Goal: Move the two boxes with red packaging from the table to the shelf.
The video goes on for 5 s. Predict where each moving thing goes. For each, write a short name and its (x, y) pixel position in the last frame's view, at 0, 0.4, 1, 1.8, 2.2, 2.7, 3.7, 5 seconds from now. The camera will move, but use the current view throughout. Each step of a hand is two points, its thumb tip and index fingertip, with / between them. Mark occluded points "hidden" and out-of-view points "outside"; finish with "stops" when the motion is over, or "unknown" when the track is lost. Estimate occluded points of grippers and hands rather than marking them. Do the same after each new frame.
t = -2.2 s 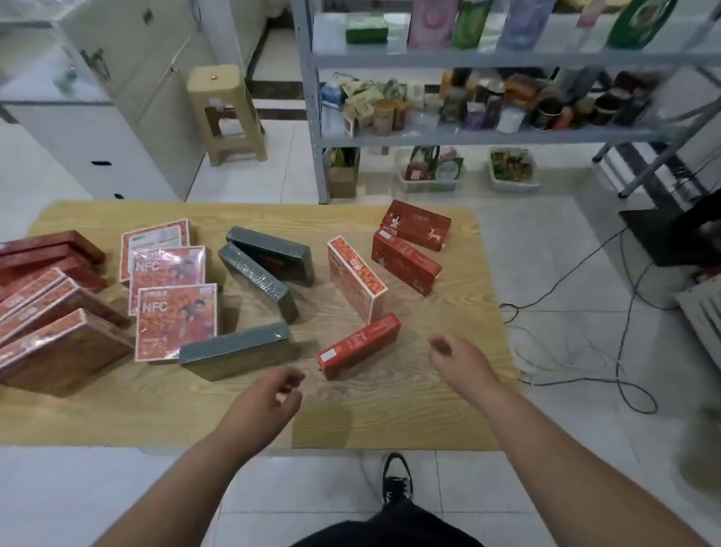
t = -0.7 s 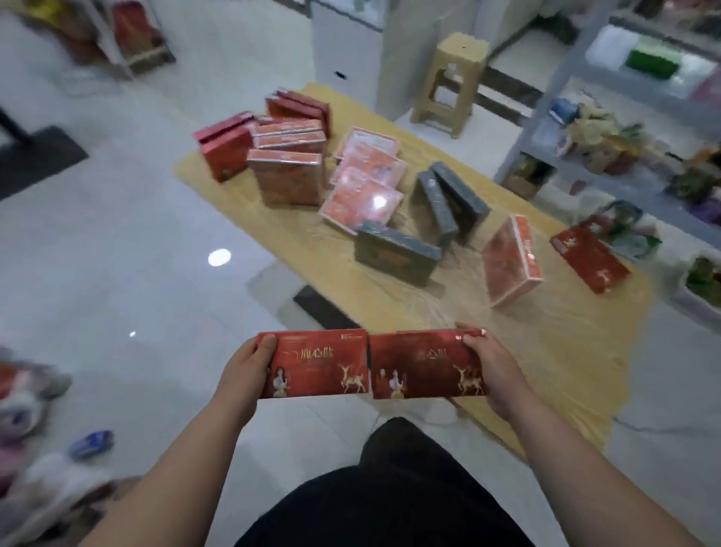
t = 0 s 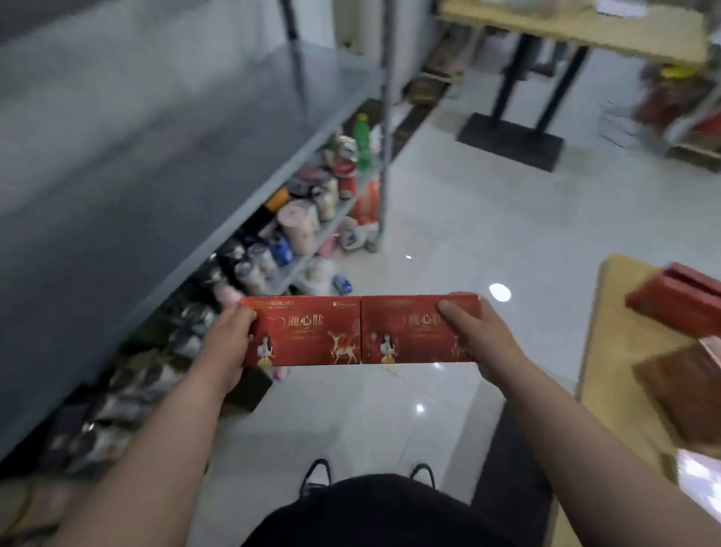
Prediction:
red box with deer print: (302, 330) (53, 379) hidden hidden hidden hidden hidden hidden
red box with deer print: (420, 328) (240, 272) outside outside outside outside stops
left hand: (251, 313)/(263, 312) outside unknown
right hand: (439, 301)/(448, 299) (240, 230)/(258, 221) unknown

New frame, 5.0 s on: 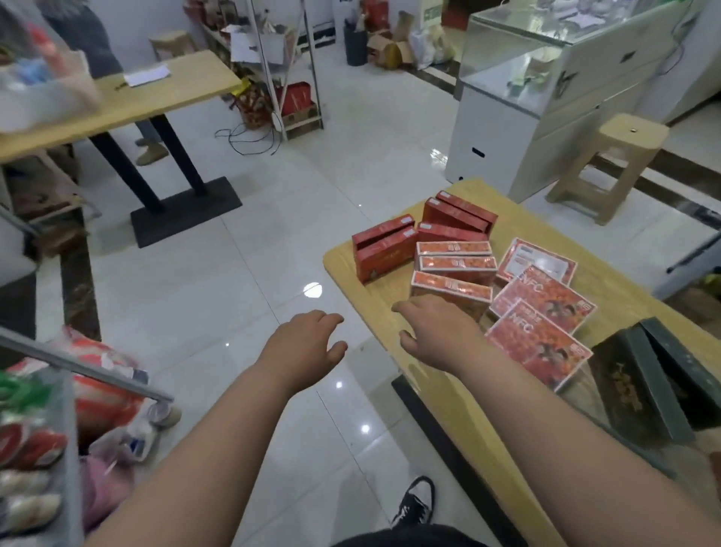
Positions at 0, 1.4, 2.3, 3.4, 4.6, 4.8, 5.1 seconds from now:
red box with deer print: (382, 231) (340, 217) (161, 397) hidden hidden hidden hidden
red box with deer print: (386, 255) (364, 244) (263, 322) hidden hidden hidden hidden
left hand: (342, 337)/(341, 313) (322, 235)/(331, 223) (107, 436)/(121, 419) unknown
right hand: (400, 330)/(396, 308) (390, 242)/(386, 236) (277, 287)/(275, 288) unknown

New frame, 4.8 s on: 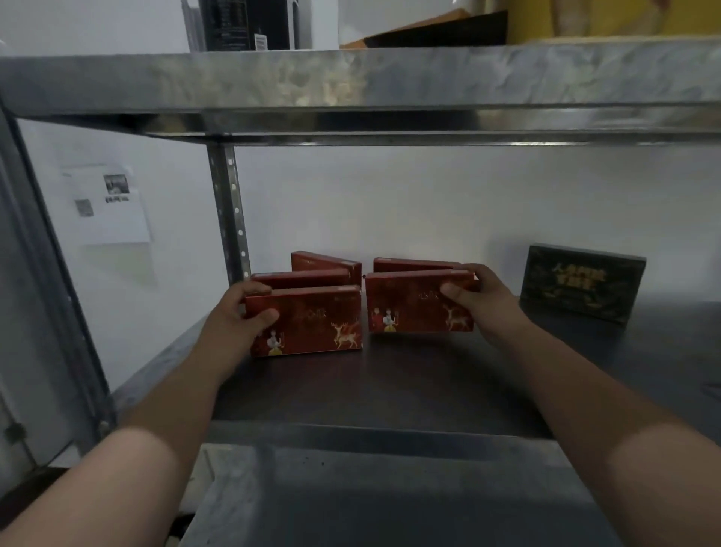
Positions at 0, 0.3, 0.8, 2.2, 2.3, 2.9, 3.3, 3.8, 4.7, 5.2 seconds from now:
left hand: (276, 309)/(269, 287) (275, 315)/(265, 285) (268, 308)/(238, 279) outside outside unknown
right hand: (440, 288)/(452, 273) (449, 297)/(457, 277) (447, 320)/(477, 292) outside unknown

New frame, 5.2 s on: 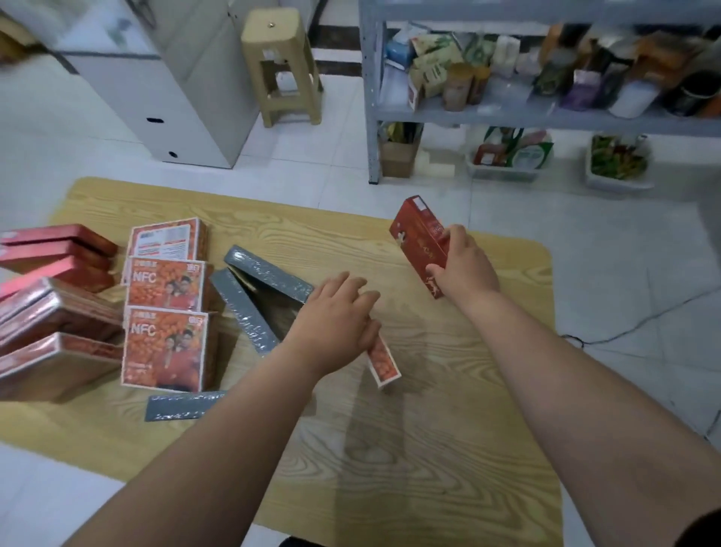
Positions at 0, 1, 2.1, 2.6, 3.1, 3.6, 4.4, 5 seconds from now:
red box with deer print: (51, 276) (66, 286) outside outside outside hidden hidden hidden
red box with deer print: (421, 245) (48, 225) outside outside outside hidden hidden hidden
left hand: (377, 319)/(373, 293) outside outside outside unknown
right hand: (429, 267)/(448, 238) (84, 238)/(78, 214) outside outside outside unknown

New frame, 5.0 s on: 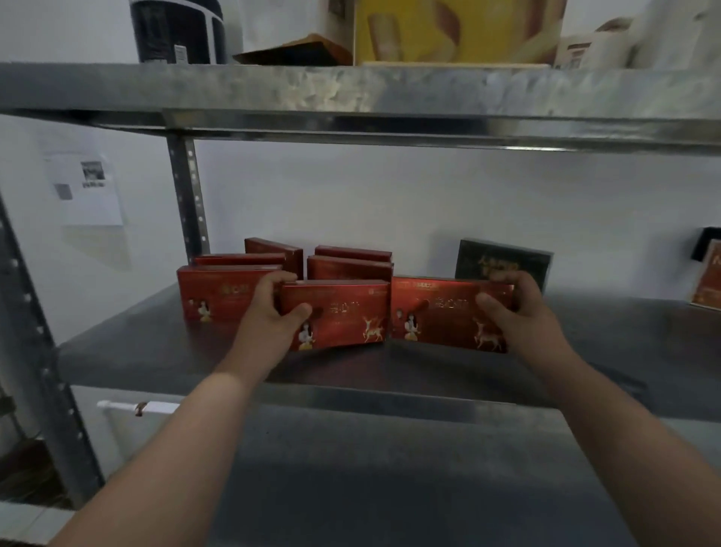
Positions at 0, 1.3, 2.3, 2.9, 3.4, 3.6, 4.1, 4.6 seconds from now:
red box with deer print: (335, 314) (358, 294) (379, 318) stops
red box with deer print: (452, 314) (433, 278) stops
left hand: (307, 300)/(297, 273) (353, 309)/(348, 270) outside outside unknown
right hand: (480, 291)/(492, 278) (452, 294)/(456, 250) outside outside unknown

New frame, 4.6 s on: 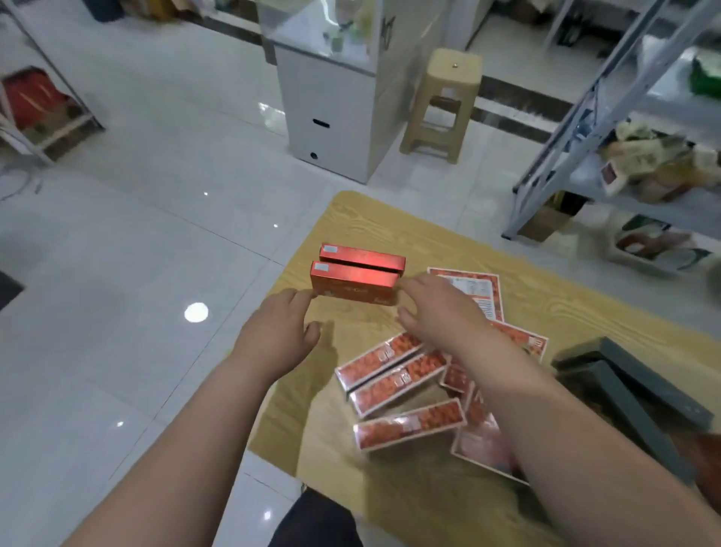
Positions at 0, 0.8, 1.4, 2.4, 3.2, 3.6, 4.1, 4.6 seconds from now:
red box with deer print: (354, 283) (330, 298) (241, 360) outside hidden hidden hidden hidden
red box with deer print: (363, 258) (366, 263) (356, 300) outside hidden hidden hidden hidden
left hand: (314, 320)/(311, 291) (299, 305)/(300, 291) (192, 370)/(188, 357) unknown
right hand: (403, 307)/(394, 282) (393, 283)/(397, 274) (399, 293)/(387, 288) outside unknown

